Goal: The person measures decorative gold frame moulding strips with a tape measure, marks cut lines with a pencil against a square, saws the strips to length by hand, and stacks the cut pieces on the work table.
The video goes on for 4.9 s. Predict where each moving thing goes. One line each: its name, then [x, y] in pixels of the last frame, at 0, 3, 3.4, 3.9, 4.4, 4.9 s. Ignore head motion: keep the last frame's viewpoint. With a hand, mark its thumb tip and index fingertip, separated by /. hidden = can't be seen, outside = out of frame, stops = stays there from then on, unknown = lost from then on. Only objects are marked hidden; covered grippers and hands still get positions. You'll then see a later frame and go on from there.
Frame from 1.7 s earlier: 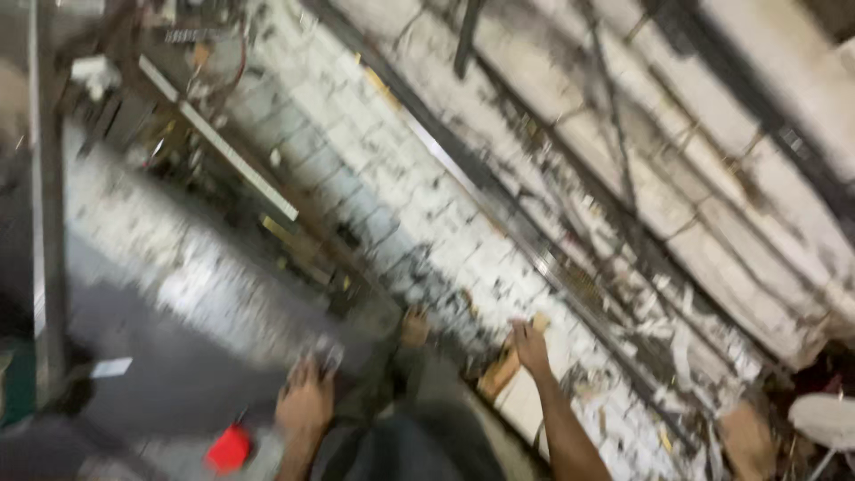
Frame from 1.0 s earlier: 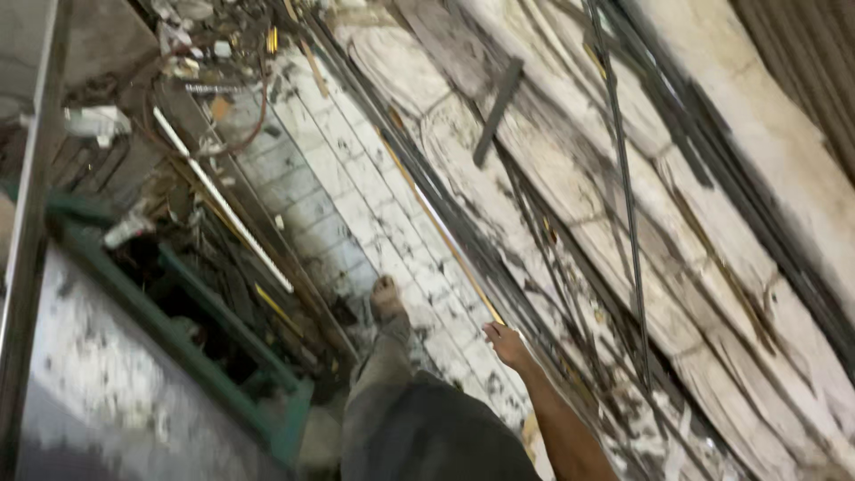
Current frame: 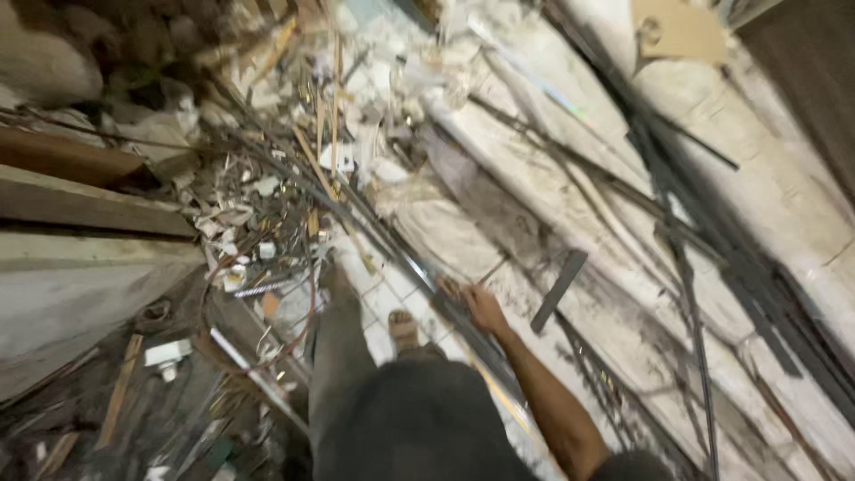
long gold and red moulding strip: hidden outside outside outside [351, 0] [349, 16]
right hand: [457, 285]/[457, 292] [375, 4]/[373, 13] outside [439, 111]/[457, 103] [427, 152]/[441, 137] [421, 171]/[431, 163]

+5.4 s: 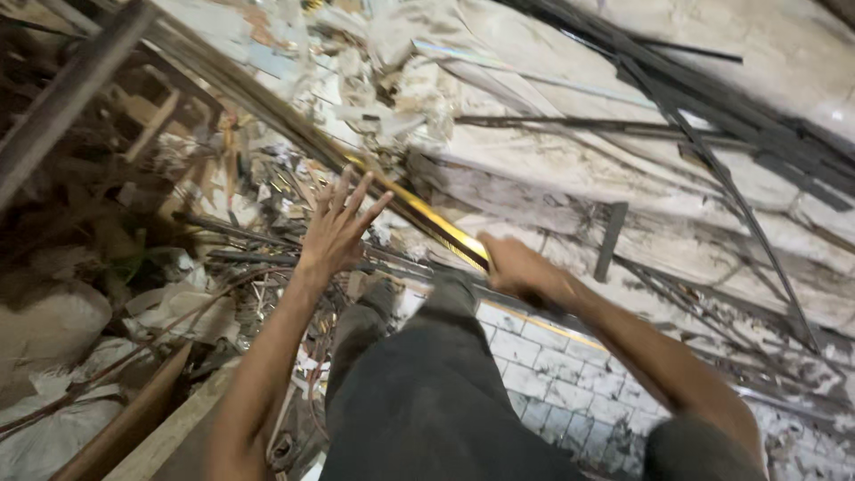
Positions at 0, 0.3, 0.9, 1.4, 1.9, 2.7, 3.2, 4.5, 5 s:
long gold and red moulding strip: [301, 134] [417, 222] [601, 347] [629, 366] [673, 414] [767, 464] [732, 450] [626, 412] [604, 423]
left hand: [356, 237]/[388, 195] [407, 216]/[414, 199] [600, 347]/[607, 343] [574, 344]/[583, 329] [476, 315]/[487, 305] [599, 464]/[593, 444] [653, 454]/[648, 455] outside outside
right hand: [493, 269]/[483, 248] [706, 458]/[698, 422] outside [791, 458]/[785, 445] outside/[835, 480] [755, 462]/[751, 448] [681, 456]/[680, 444] [618, 429]/[614, 414] [601, 444]/[600, 427]

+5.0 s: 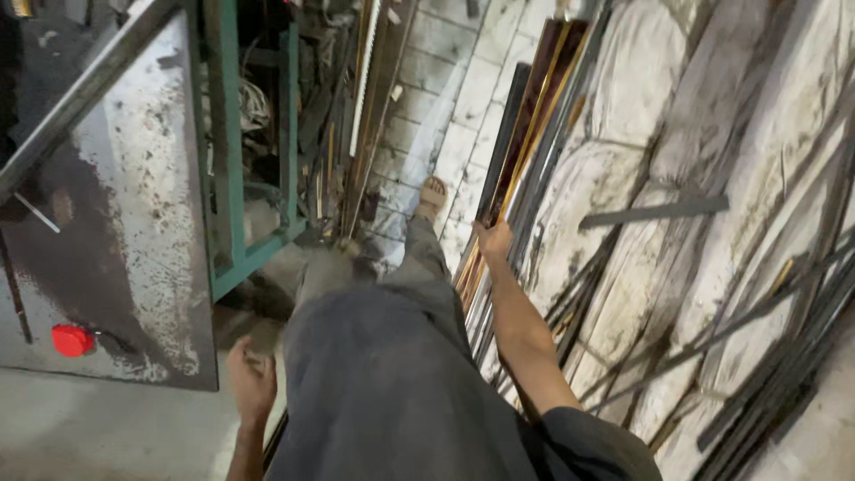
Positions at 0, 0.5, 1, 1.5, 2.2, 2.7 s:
long gold and red moulding strip: [497, 220] [484, 213] [451, 264] [456, 274] [454, 277] [447, 267]
left hand: [268, 351]/[246, 334] [272, 404]/[255, 393] [206, 430]/[204, 419] [220, 443]/[220, 430] [240, 445]/[239, 432] [149, 416]/[124, 424]
right hand: [473, 219]/[488, 219] [458, 220]/[473, 217] [429, 257]/[445, 250] [435, 261]/[455, 255] [437, 264]/[444, 263] [440, 275]/[442, 267]

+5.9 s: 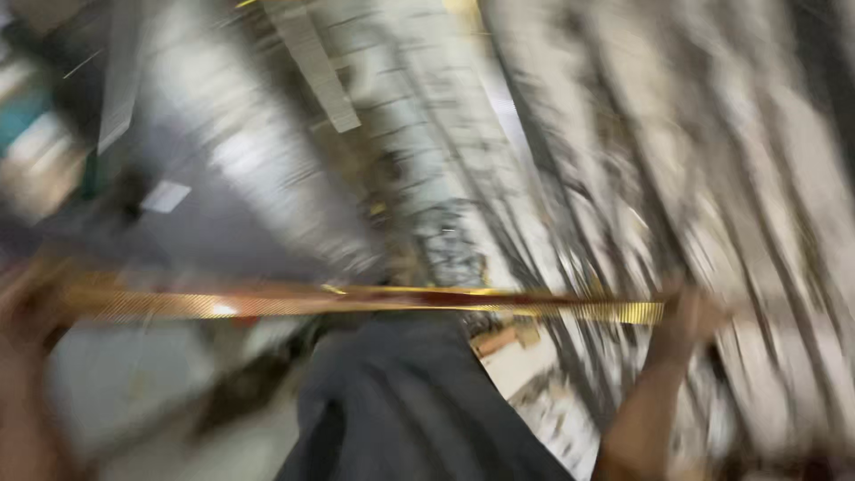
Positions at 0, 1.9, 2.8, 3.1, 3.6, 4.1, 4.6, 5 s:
long gold and red moulding strip: [427, 299] [370, 291] [379, 280] [414, 281] [348, 304] [344, 299] [348, 305] [283, 280]
short mitred gold moulding piece: hidden hidden hidden [71, 269] [110, 326] stops
left hand: [122, 294]/[98, 278] outside [99, 219]/[68, 217] [113, 266]/[89, 251] [99, 365]/[85, 365] [97, 432]/[90, 435] [37, 182]/[42, 194] [137, 252]/[81, 234]
right hand: [664, 284]/[681, 293] [358, 295]/[337, 276] [398, 295]/[380, 275] [396, 286]/[382, 264] [324, 300]/[305, 281] [322, 297]/[304, 278] [327, 306]/[307, 285] [273, 281]/[252, 259]

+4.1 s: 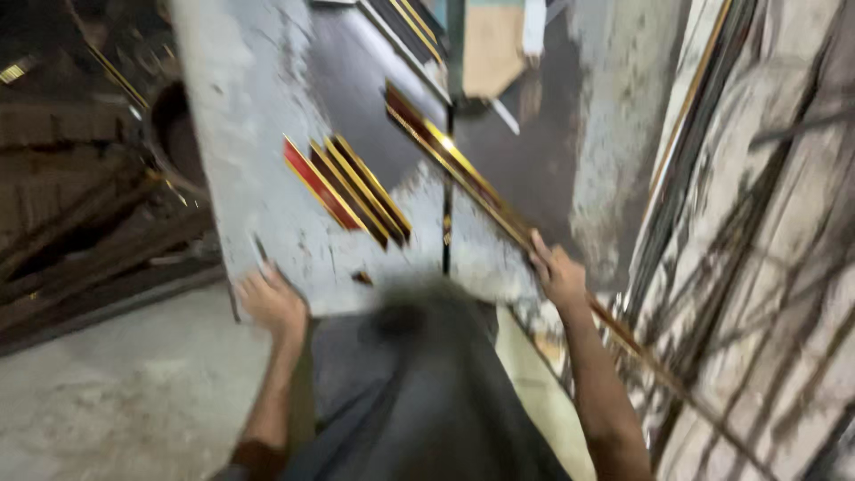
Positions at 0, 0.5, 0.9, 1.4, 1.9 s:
long gold and red moulding strip: [561, 274] [560, 280] [545, 235] [555, 234] [583, 285]
left hand: [272, 260]/[257, 257] outside/[392, 5] [410, 115]/[373, 63] [401, 63]/[367, 33] [379, 143]/[372, 119]
right hand: [530, 256]/[532, 232] [528, 265]/[530, 240] [510, 220]/[513, 193] [571, 281]/[570, 260] [549, 264]/[552, 238]

